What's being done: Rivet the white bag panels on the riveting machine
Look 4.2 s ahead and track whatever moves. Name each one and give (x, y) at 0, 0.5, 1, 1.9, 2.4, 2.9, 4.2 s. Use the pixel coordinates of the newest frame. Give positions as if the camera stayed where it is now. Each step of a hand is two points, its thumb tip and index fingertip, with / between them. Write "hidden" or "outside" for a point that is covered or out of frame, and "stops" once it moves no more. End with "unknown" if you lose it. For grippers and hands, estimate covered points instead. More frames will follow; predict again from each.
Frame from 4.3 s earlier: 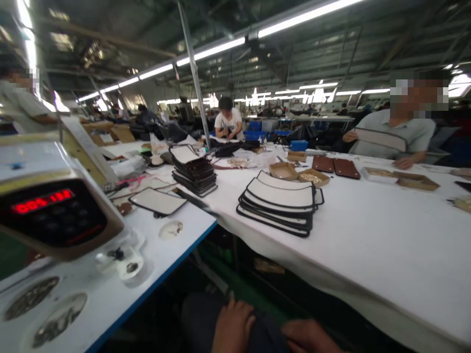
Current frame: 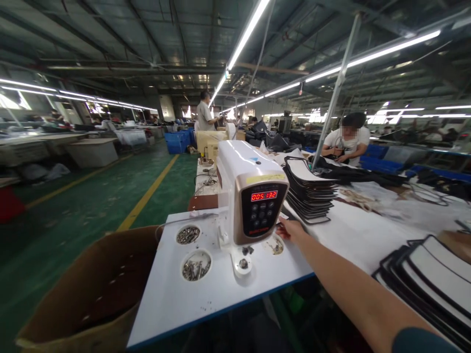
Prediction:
white bag panel with black trim: (293, 218) (305, 186) outside (281, 317) (271, 291) (275, 326) (242, 350)
right hand: (278, 218)/(279, 223) (326, 197)/(324, 196) (403, 291)/(383, 272) (260, 272)/(270, 282) (252, 256)/(264, 267) (261, 262)/(269, 280) (251, 253)/(259, 265)

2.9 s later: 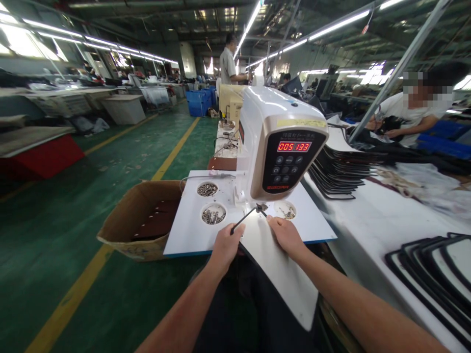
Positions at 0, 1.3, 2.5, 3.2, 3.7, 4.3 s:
white bag panel with black trim: (276, 263) (244, 274) (279, 249) (278, 249) (242, 276) (245, 267)
left hand: (244, 224)/(244, 234) (249, 215)/(246, 228) (250, 220)/(246, 232) (249, 214)/(245, 227) (257, 233)/(253, 242) (250, 215)/(245, 228)
right hand: (269, 218)/(274, 233) (261, 210)/(267, 221) (264, 222)/(270, 229) (265, 213)/(274, 227) (264, 234)/(264, 229) (263, 209)/(268, 220)

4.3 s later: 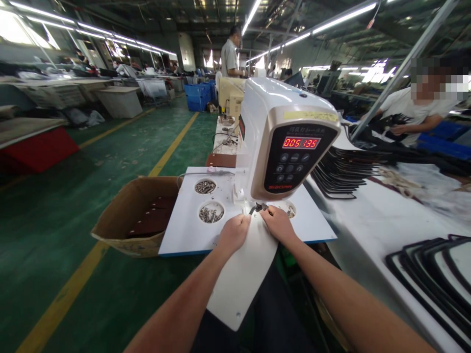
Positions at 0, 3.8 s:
stack of white black-trimmed panels: (349, 149) (347, 136)
right hand: (263, 209)/(268, 220) (369, 149)/(369, 155)

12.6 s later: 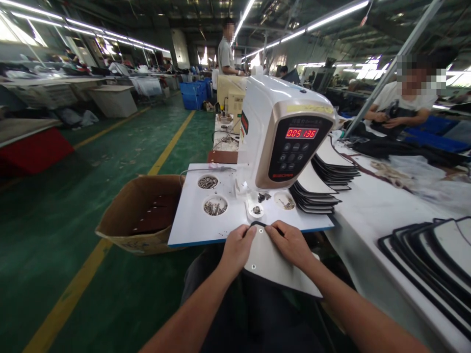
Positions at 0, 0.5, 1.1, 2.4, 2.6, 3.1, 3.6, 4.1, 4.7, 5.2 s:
white bag panel with black trim: (280, 263) (278, 232) (275, 237) (245, 253) (244, 250) (272, 247) (275, 242) (277, 237) (244, 260) (248, 248)
left hand: (255, 227)/(255, 238) (250, 204)/(250, 216) (250, 205)/(247, 218) (251, 207)/(249, 218) (250, 209)/(247, 222) (259, 239)/(257, 237) (254, 212)/(253, 222) (250, 204)/(247, 217) (256, 224)/(253, 235) (251, 205)/(250, 217)
right hand: (269, 226)/(270, 235) (263, 202)/(269, 212) (265, 203)/(269, 214) (263, 202)/(267, 212) (264, 200)/(269, 212) (267, 232)/(264, 225) (264, 213)/(266, 219) (263, 203)/(268, 213) (270, 225)/(270, 218) (264, 201)/(267, 210)

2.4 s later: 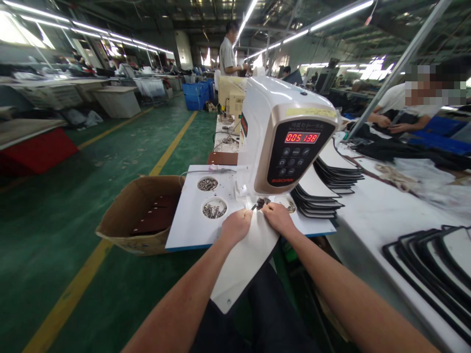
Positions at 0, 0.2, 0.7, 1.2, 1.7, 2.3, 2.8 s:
white bag panel with black trim: (244, 257) (243, 254) (272, 252) (275, 247) (277, 241) (242, 266) (247, 252)
left hand: (251, 210)/(249, 221) (249, 213)/(247, 225) (259, 244)/(257, 241) (254, 216)/(253, 225) (250, 207)/(247, 220) (256, 228)/(252, 239) (251, 208)/(250, 220)
right hand: (264, 205)/(268, 215) (264, 203)/(269, 216) (267, 237)/(263, 230) (264, 216)/(266, 223) (264, 205)/(268, 216) (270, 229)/(270, 221) (264, 204)/(267, 213)

